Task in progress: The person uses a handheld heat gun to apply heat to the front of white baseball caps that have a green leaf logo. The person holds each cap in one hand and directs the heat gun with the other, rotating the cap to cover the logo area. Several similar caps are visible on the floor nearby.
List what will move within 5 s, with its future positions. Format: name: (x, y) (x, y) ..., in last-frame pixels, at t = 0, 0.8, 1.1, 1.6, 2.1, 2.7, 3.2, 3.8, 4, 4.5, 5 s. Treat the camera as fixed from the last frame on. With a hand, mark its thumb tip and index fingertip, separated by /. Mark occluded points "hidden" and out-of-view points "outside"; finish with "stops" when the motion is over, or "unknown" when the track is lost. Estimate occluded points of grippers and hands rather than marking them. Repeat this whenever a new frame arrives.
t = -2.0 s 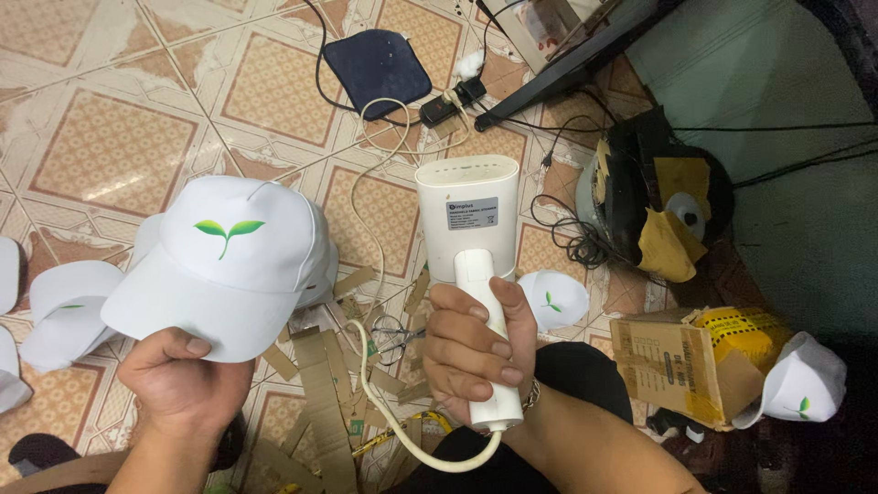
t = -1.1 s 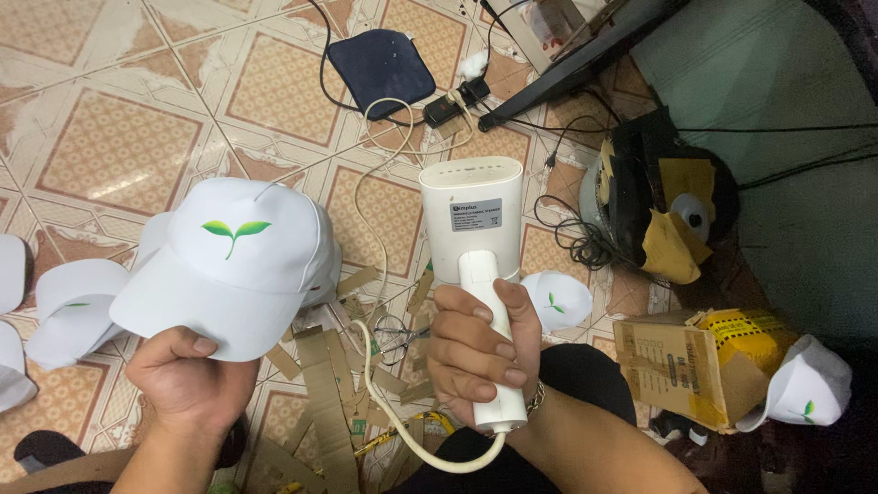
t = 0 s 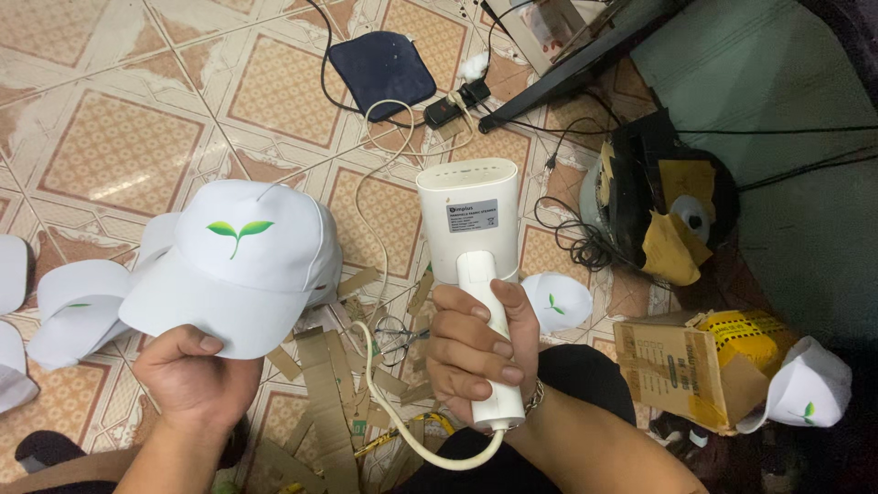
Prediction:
white baseball cap with green leaf logo: (233, 266) (239, 258) (236, 257) (245, 246) (251, 245) (250, 233) (240, 233) (236, 233) (235, 233) (232, 233) (230, 228)
white handheld heat gun (steamer): (473, 262) (472, 263) (473, 263) (422, 250) (360, 268) (366, 267) (369, 256) (365, 261) (366, 260) (357, 264) (361, 267)
left hand: (201, 345)/(201, 255) (208, 347)/(206, 259) (209, 347)/(207, 261) (233, 324)/(235, 264) (264, 331)/(267, 278) (271, 327)/(276, 290) (265, 327)/(270, 281) stops
right hand: (498, 281)/(486, 314) (497, 281)/(488, 317) (498, 282)/(487, 319) (401, 313)/(406, 282) (366, 322)/(353, 302) (363, 317)/(352, 295) (382, 320)/(378, 304) (362, 325)/(368, 316) (364, 327)/(371, 315) (355, 345)/(387, 315) (359, 335)/(370, 315)

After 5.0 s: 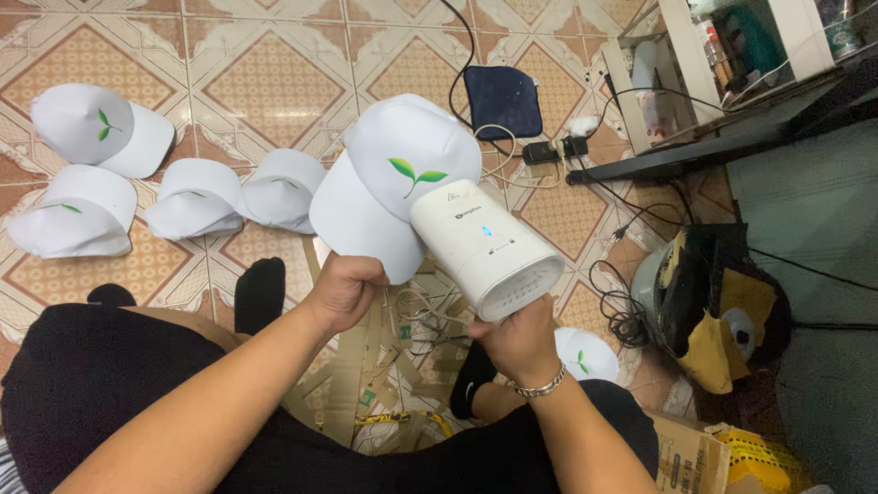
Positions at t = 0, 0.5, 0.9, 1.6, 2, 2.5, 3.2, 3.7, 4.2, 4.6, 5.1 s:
white handheld heat gun (steamer): (487, 250) (563, 244) (606, 248) (574, 255) (543, 250) (539, 246) (534, 247) (537, 247) (534, 249) (532, 252) (526, 253)
right hand: (467, 302)/(476, 291) (518, 271)/(518, 268) (574, 295)/(560, 284) (525, 295)/(530, 281) (500, 301)/(513, 285) (569, 322)/(518, 270) (559, 321)/(512, 267) (547, 330)/(517, 269) (536, 328)/(513, 275) (536, 341)/(509, 275) (531, 350)/(513, 278)

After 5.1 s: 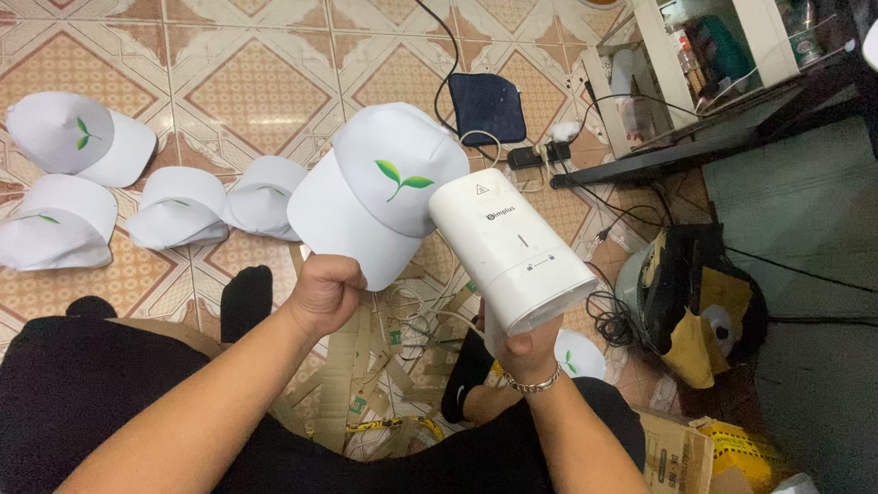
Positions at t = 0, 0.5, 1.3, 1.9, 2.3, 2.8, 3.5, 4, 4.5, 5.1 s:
white handheld heat gun (steamer): (512, 252) (510, 246) (498, 253) (494, 259) (508, 248) (494, 248) (487, 254) (492, 250) (496, 247) (499, 246)
left hand: (358, 276)/(371, 233) (352, 274)/(366, 229) (350, 271)/(361, 236) (353, 272)/(362, 237) (360, 274)/(374, 230) (365, 279)/(379, 248) stops
right hand: (519, 347)/(500, 277) (485, 340)/(498, 264) (480, 313)/(480, 293) (476, 319)/(481, 289) (474, 292)/(486, 270) (464, 288)/(469, 265) (456, 294)/(462, 268) (463, 292)/(469, 268) (464, 289)/(471, 267) (465, 283)/(475, 263)

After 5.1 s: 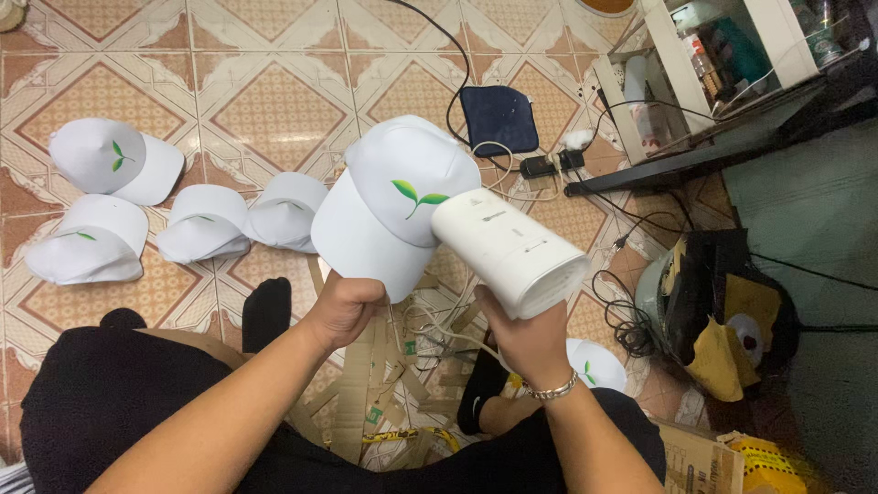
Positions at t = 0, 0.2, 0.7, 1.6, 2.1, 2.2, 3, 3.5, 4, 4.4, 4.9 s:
white baseball cap with green leaf logo: (394, 206) (393, 208) (394, 208) (387, 209) (387, 205) (391, 204) (397, 205) (394, 205) (389, 205) (403, 193) (419, 198)
white handheld heat gun (steamer): (509, 255) (503, 259) (505, 257) (533, 243) (580, 248) (586, 253) (592, 261) (702, 300) (829, 283) outside outside
left hand: (380, 291)/(395, 260) (380, 292)/(396, 262) (380, 294)/(395, 261) (370, 289)/(383, 240) (373, 280)/(383, 222) (376, 283)/(386, 227) (382, 285)/(392, 235) (378, 280)/(389, 231) (380, 264)/(383, 226) (396, 263)/(400, 238) (409, 277)/(415, 261)
right hand: (477, 292)/(486, 272) (471, 299)/(480, 275) (474, 299)/(482, 275) (494, 283)/(506, 267) (588, 295)/(564, 302) (596, 305)/(574, 312) (603, 322)/(579, 327) (676, 344)/(643, 329) (788, 327)/(756, 308) outside outside

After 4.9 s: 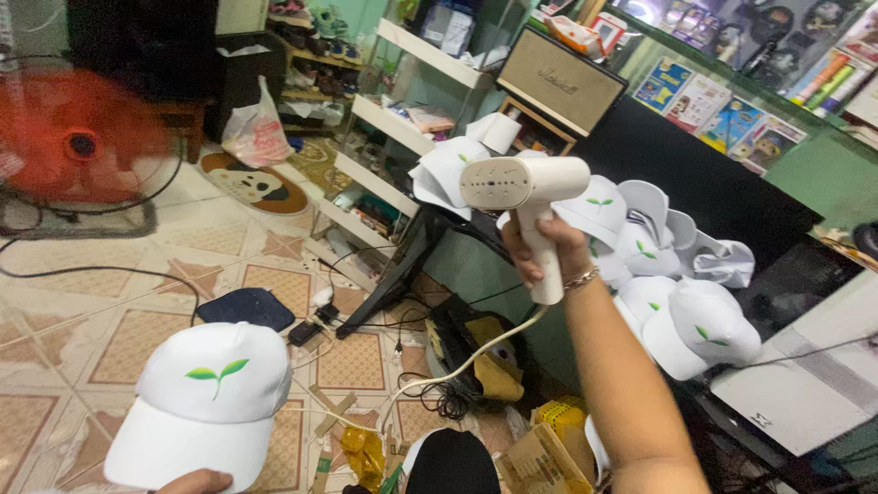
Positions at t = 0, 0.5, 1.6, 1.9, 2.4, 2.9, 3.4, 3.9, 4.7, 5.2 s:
white baseball cap with green leaf logo: (203, 405) (197, 410) (221, 419) (223, 419) (216, 415) (170, 416) (162, 445) (162, 460) (165, 435) (165, 441)
white handheld heat gun (steamer): (530, 199) (521, 170) (501, 156) (461, 169) (410, 216) (339, 414) (300, 398) (336, 323) (349, 238) (365, 234)
left hand: outside/(223, 475) (224, 488)/(213, 460) (224, 473)/(202, 408) (227, 475)/(207, 409) (223, 472)/(201, 407) (206, 469)/(187, 416) outside/(175, 454) outside/(176, 465) (195, 482)/(180, 439) (193, 487)/(173, 442)
right hand: (544, 225)/(511, 224) (544, 179)/(534, 203) (513, 197)/(543, 199) (472, 221)/(481, 192) (438, 262)/(453, 221) (360, 461)/(371, 402) (281, 446)/(305, 401) (297, 372)/(310, 361) (312, 277)/(334, 265) (319, 272)/(328, 278)

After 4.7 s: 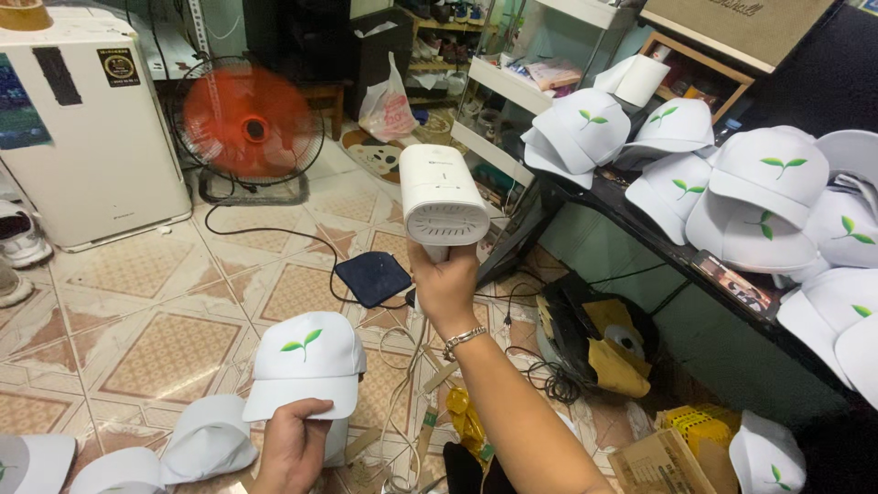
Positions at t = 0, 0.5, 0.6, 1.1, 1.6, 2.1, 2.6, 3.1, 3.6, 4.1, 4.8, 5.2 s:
white baseball cap with green leaf logo: (305, 365) (305, 369) (305, 367) (307, 364) (307, 365) (300, 381) (302, 381) (298, 384) (295, 382) stops
white handheld heat gun (steamer): (442, 200) (457, 197) (456, 196) (427, 231) (415, 278) (409, 331) (400, 348) (390, 353) (385, 358) (378, 365) (400, 345) (395, 348)
left hand: (326, 404)/(315, 370) (325, 407)/(310, 372) (324, 404)/(311, 369) (325, 399)/(319, 370) (324, 400)/(314, 367) (316, 419)/(305, 391) (327, 431)/(322, 401) (317, 440)/(315, 403) (319, 439)/(315, 407) (316, 440)/(313, 405) (322, 442)/(317, 408) (322, 443)/(315, 411)
right hand: (410, 236)/(429, 226) (416, 232)/(424, 238) (418, 233)/(429, 234) (403, 264)/(420, 252) (400, 313)/(420, 291) (401, 360)/(409, 344) (390, 374)/(394, 373) (382, 383)/(385, 377) (382, 393)/(385, 385) (380, 399)/(384, 389) (392, 376)/(396, 377) (388, 378)/(393, 376)

